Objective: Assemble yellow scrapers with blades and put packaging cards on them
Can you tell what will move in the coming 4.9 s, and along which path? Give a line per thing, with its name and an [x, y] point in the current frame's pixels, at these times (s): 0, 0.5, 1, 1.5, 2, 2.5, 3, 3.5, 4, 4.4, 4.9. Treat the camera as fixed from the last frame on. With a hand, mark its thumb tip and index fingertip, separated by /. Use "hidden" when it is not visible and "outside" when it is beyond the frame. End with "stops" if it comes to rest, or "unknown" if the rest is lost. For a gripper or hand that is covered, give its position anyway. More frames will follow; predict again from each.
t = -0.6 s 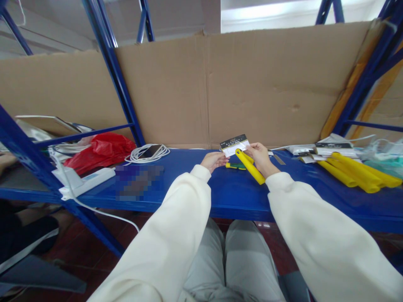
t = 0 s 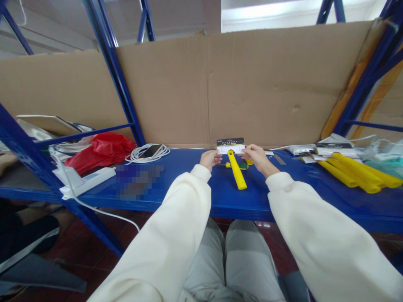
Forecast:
yellow scraper with packaging card: [234, 162] [231, 164] [231, 165] [229, 159] [237, 163] [239, 160] [286, 145] [344, 148] [343, 149] [343, 150] [349, 154]
right hand: [238, 149]/[247, 151] [236, 150]/[245, 151] [236, 150]/[243, 147] [232, 154]/[235, 150] [232, 162]/[228, 159] [234, 160]/[228, 153] [280, 147]/[278, 139] [339, 151]/[335, 148] unknown

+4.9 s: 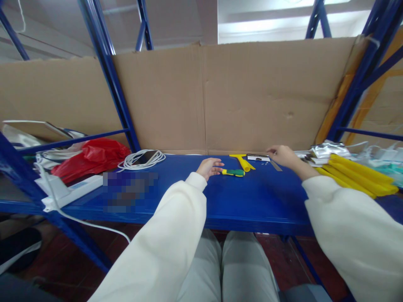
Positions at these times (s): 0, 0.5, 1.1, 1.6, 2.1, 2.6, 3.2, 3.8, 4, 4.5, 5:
yellow scraper handle: [242, 162] [241, 161] [241, 161] [227, 151] [217, 161] [224, 167] [225, 163] [221, 160] [220, 162] [220, 165] [222, 167]
small yellow clamp plate: hidden hidden hidden hidden hidden hidden hidden [227, 155] [226, 157] [249, 165] [249, 165]
left hand: [219, 161]/[221, 159] [219, 161]/[221, 159] [219, 160]/[220, 159] [219, 154]/[221, 156] [221, 159]/[222, 158] [228, 164]/[231, 164] [228, 167]/[229, 166] [222, 163]/[224, 158] [223, 164]/[223, 161] [222, 167]/[222, 166] [225, 169]/[224, 168]
right hand: [270, 153]/[265, 153] [241, 167]/[244, 164] [241, 159]/[240, 158] [228, 157]/[227, 150] [224, 161]/[225, 168] [234, 153]/[234, 158] [238, 150]/[238, 158] [229, 161]/[233, 170] [228, 160]/[233, 170] [276, 160]/[276, 160] [272, 161]/[285, 165]

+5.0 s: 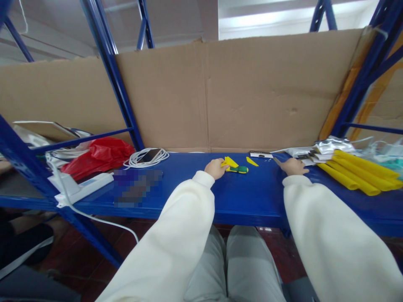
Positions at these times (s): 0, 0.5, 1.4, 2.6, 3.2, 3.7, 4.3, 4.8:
metal scraper blade: [278, 161] [281, 160] [248, 147] [240, 162] [240, 164] [240, 164] [239, 161] [237, 162]
left hand: [227, 166]/[226, 165] [227, 166]/[226, 164] [230, 169]/[229, 166] [231, 169]/[232, 165] [230, 167]/[231, 162] [230, 167]/[231, 161] [226, 165]/[237, 162] [225, 165]/[234, 164]
right hand: [275, 158]/[288, 161] [280, 159]/[287, 161] [249, 138]/[253, 142] [236, 157]/[239, 158] [232, 160]/[238, 159] [231, 159]/[237, 160] [232, 154]/[238, 159] [234, 160]/[236, 160]

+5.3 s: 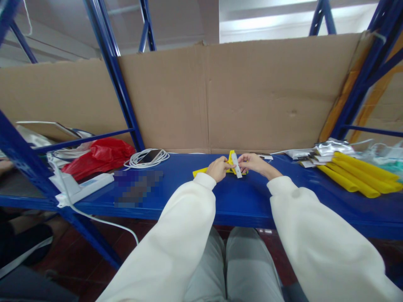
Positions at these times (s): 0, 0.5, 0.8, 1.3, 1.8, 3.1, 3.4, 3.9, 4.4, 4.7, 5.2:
left hand: [226, 167]/[234, 167] [226, 167]/[235, 166] [227, 167]/[234, 167] [227, 167]/[233, 166] [227, 169]/[229, 167] [228, 164]/[227, 167] [228, 164]/[226, 170] [228, 164]/[227, 169] [230, 170]/[232, 166] [230, 172]/[233, 165] [227, 169]/[232, 158]
right hand: [233, 166]/[237, 163] [233, 166]/[239, 165] [234, 164]/[239, 163] [237, 161]/[239, 156] [237, 159]/[239, 157] [237, 170]/[239, 171] [237, 169]/[238, 169] [237, 169]/[239, 169] [235, 164]/[240, 164] stops

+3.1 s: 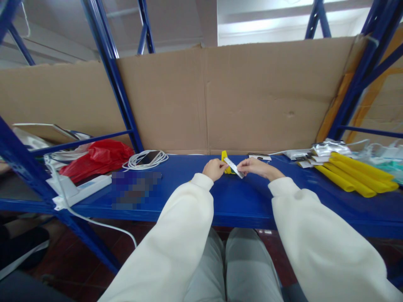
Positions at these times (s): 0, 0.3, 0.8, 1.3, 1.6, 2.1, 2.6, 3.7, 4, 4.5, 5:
left hand: [226, 165]/[226, 168] [226, 165]/[225, 170] [226, 165]/[226, 170] [229, 171]/[231, 167] [229, 172]/[232, 165] [226, 170]/[230, 159] [225, 168]/[234, 164] [227, 172]/[236, 167] [227, 170]/[235, 164] [228, 171]/[236, 164] [225, 169]/[233, 163]
right hand: [236, 171]/[238, 172] [236, 170]/[237, 170] [236, 170]/[237, 170] [234, 165]/[239, 165] [232, 164]/[238, 165] [232, 167]/[236, 165] [232, 167]/[235, 165] [232, 172]/[235, 173] [231, 168]/[237, 170] [230, 166]/[237, 170] [235, 162]/[239, 169]

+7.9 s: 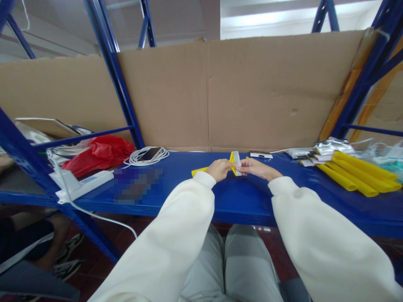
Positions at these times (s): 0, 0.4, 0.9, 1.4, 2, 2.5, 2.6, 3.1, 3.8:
right hand: [233, 169]/[237, 170] [232, 162]/[239, 168] [232, 162]/[238, 168] [233, 166]/[240, 171] [232, 167]/[239, 170] [234, 163]/[240, 168] [238, 157]/[243, 163] [251, 162]/[254, 164] [253, 164]/[252, 164]

